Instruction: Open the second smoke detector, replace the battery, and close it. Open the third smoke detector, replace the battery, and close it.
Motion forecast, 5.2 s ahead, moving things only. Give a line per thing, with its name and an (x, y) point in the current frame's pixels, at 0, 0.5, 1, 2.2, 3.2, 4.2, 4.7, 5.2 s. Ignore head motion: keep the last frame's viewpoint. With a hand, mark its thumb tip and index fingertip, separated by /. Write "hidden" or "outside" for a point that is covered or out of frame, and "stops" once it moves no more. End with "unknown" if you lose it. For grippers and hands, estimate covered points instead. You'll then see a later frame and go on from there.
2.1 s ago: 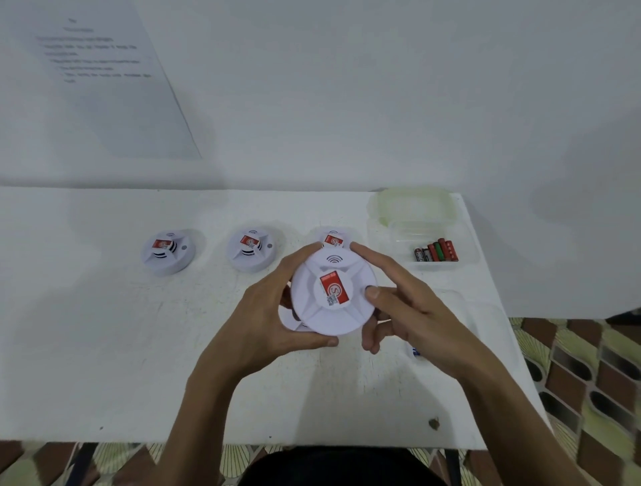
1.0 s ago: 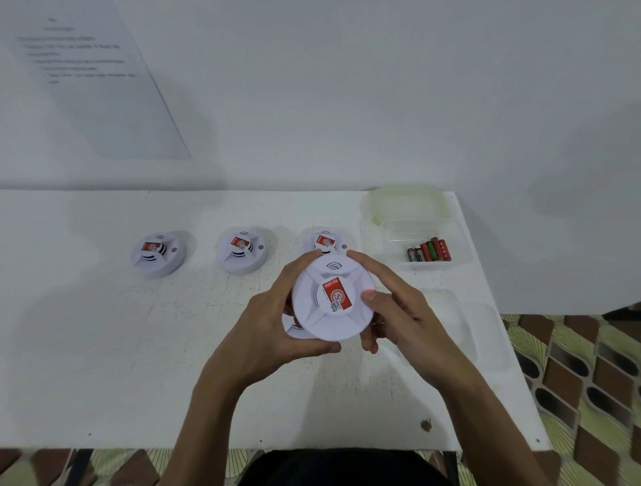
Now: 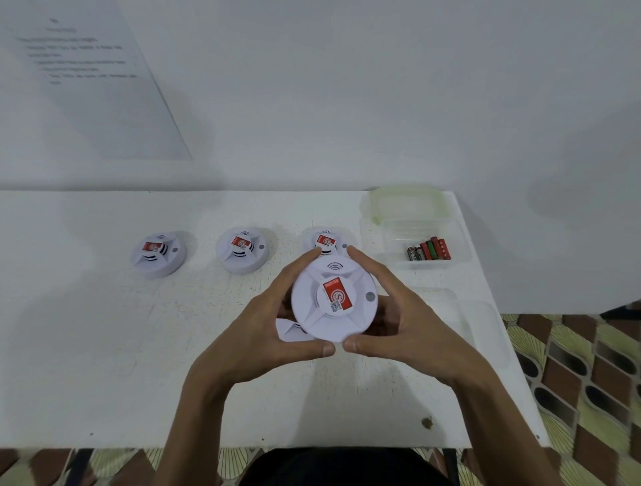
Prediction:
white round smoke detector: (335, 297) (332, 299) (331, 299) (321, 303) (265, 314) (196, 313) stops
left hand: (335, 342)/(321, 253) (333, 344)/(320, 256) (334, 343)/(320, 257) (319, 348)/(308, 260) (255, 354)/(247, 275) (183, 338)/(174, 294) (184, 340)/(165, 292) (283, 272)/(281, 243)
right hand: (346, 343)/(346, 252) (341, 344)/(342, 256) (340, 342)/(341, 257) (325, 347)/(331, 261) (258, 354)/(271, 281) (185, 335)/(202, 289) (203, 330)/(213, 281) (313, 253)/(313, 240)

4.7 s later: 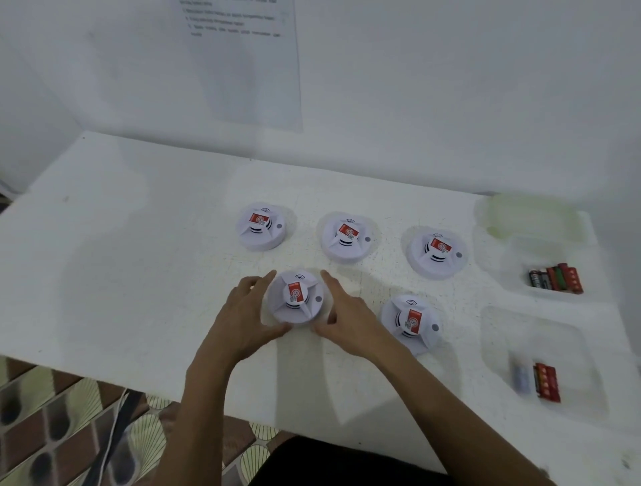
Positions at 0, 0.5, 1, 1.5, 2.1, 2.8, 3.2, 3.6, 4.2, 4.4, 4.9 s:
white round smoke detector: (437, 253) (437, 253) (440, 253) (479, 257) (535, 288) (543, 295) (519, 284) (509, 274) (502, 282) (501, 277) (467, 272)
white detector back cover plate: hidden hidden hidden hidden (547, 289) (555, 296) (538, 286) (535, 276) (525, 273) (550, 247) (463, 268)
dark blue battery with red end: hidden hidden hidden hidden hidden hidden hidden hidden hidden (533, 305) (497, 298)
blue and yellow battery: hidden hidden hidden hidden hidden hidden hidden hidden (506, 296) (518, 290) (482, 284)
left hand: (295, 325)/(273, 270) (405, 276)/(406, 244) (442, 282)/(434, 225) (498, 297)/(490, 217) (560, 350)/(548, 240) (574, 343)/(574, 260) (546, 325)/(544, 247) (536, 298)/(532, 242) (544, 327)/(518, 234) (538, 324)/(516, 236) (505, 315)/(467, 230)
right hand: (311, 318)/(322, 268) (441, 261)/(438, 246) (469, 262)/(459, 250) (522, 259)/(514, 246) (566, 294)/(577, 272) (528, 321)/(567, 262) (518, 310)/(549, 261) (512, 294)/(550, 236) (558, 268)/(542, 252) (581, 251)/(570, 235) (480, 273)/(470, 270)

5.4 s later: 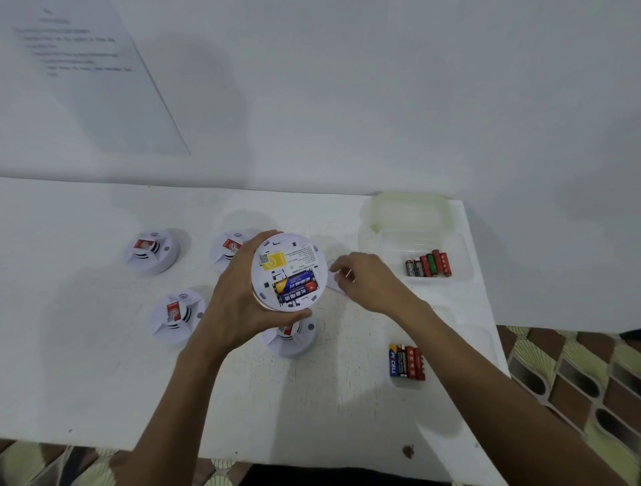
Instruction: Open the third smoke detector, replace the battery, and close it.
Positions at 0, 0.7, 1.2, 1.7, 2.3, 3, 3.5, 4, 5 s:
white round smoke detector: (288, 273) (299, 269) (305, 268) (331, 277) (366, 293) (395, 297) (390, 300) (383, 303) (393, 290)
dark blue battery with red end: (298, 293) (305, 294) (311, 293) (342, 298) (440, 363) (433, 365) stops
blue and yellow battery: (294, 282) (305, 281) (313, 283) (349, 294) (402, 313) (444, 319) (449, 333) (437, 326) (456, 365)
left hand: (308, 304)/(282, 236) (321, 297)/(289, 229) (330, 291)/(300, 229) (362, 307)/(324, 235) (393, 330)/(360, 253) (428, 333)/(385, 257) unknown
right hand: (339, 272)/(333, 267) (314, 282)/(323, 281) (320, 282)/(330, 279) (348, 290)/(359, 290) (440, 349)/(444, 351) (444, 314)/(440, 311) (405, 317)/(389, 322) (399, 323)/(389, 322) (441, 350)/(437, 345)

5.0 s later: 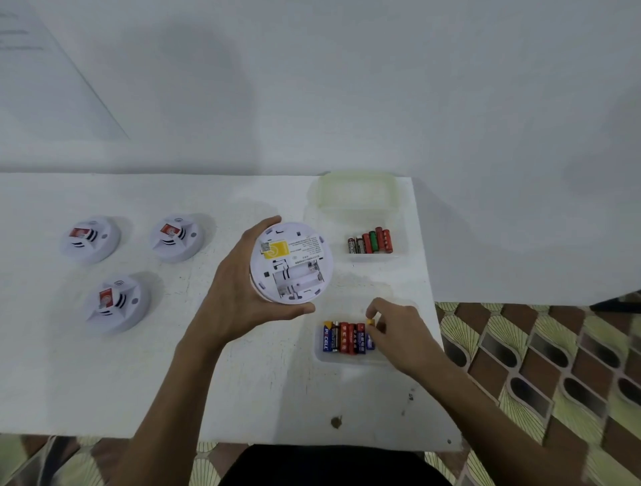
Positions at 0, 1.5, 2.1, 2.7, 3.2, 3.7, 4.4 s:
white round smoke detector: (290, 263) (277, 257) (280, 257) (277, 264) (283, 265) (281, 263) (270, 257)
black Eveready battery: (352, 246) (346, 225) (294, 261) (286, 275) (288, 274) (287, 272) (276, 265)
black Eveready battery: (361, 246) (361, 246) hidden hidden hidden (361, 239) (329, 228)
left hand: (314, 304)/(283, 217) (296, 292)/(272, 215) (295, 289)/(274, 223) (295, 288)/(281, 215) (303, 308)/(279, 224) (302, 302)/(277, 224) (291, 289)/(263, 222)
right hand: (370, 323)/(368, 319) (347, 223)/(344, 213) (302, 258)/(291, 248) (295, 273)/(269, 272) (315, 228)/(290, 215) (358, 249)/(358, 235) (335, 222)/(344, 217)

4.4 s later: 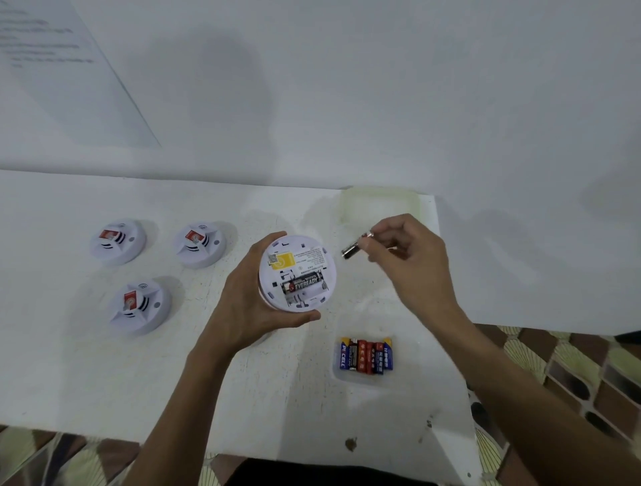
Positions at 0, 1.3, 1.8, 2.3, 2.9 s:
white round smoke detector: (297, 274) (263, 270) (212, 266) (188, 262) (189, 269)
white detector back cover plate: hidden hidden (294, 271) (290, 262) (229, 245)
black Eveready battery: (302, 282) (268, 279) (216, 275) (193, 269) (195, 277)
black Eveready battery: (357, 246) (275, 291) (220, 286) (197, 279) (199, 287)
left hand: (317, 308)/(291, 237) (283, 300)/(252, 225) (231, 301)/(207, 226) (209, 298)/(187, 221) (204, 304)/(191, 229)
right hand: (363, 241)/(372, 236) (297, 286)/(294, 281) (290, 265)/(299, 245) (289, 272)/(297, 252) (207, 259)/(232, 246)

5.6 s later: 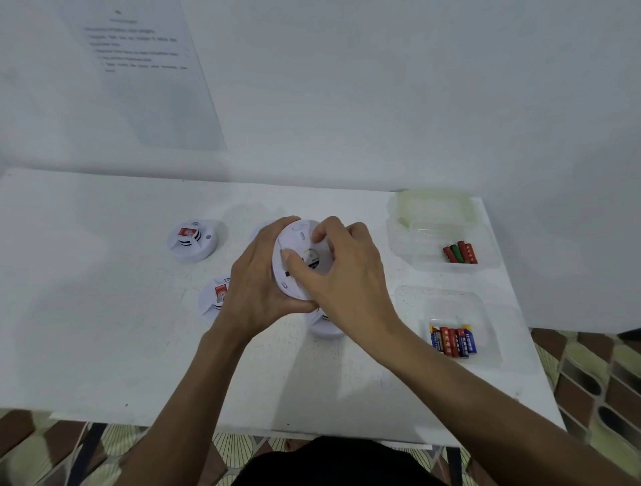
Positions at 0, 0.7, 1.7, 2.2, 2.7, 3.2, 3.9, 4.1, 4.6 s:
white round smoke detector: (303, 260) (319, 257) (352, 259) (358, 262) (357, 264) (352, 266) (357, 274) stops
left hand: (322, 291)/(300, 217) (338, 293)/(311, 224) (365, 297)/(342, 220) (360, 300)/(345, 220) (360, 304)/(346, 222) (355, 309)/(341, 222) (351, 317)/(344, 230) (355, 318)/(346, 230) (358, 313)/(348, 228)
right hand: (286, 252)/(308, 239) (336, 255)/(329, 220) (384, 257)/(369, 222) (390, 257)/(374, 222) (388, 260)/(373, 225) (361, 318)/(369, 225) (364, 321)/(371, 235) (368, 322)/(373, 235) (368, 317)/(376, 233)

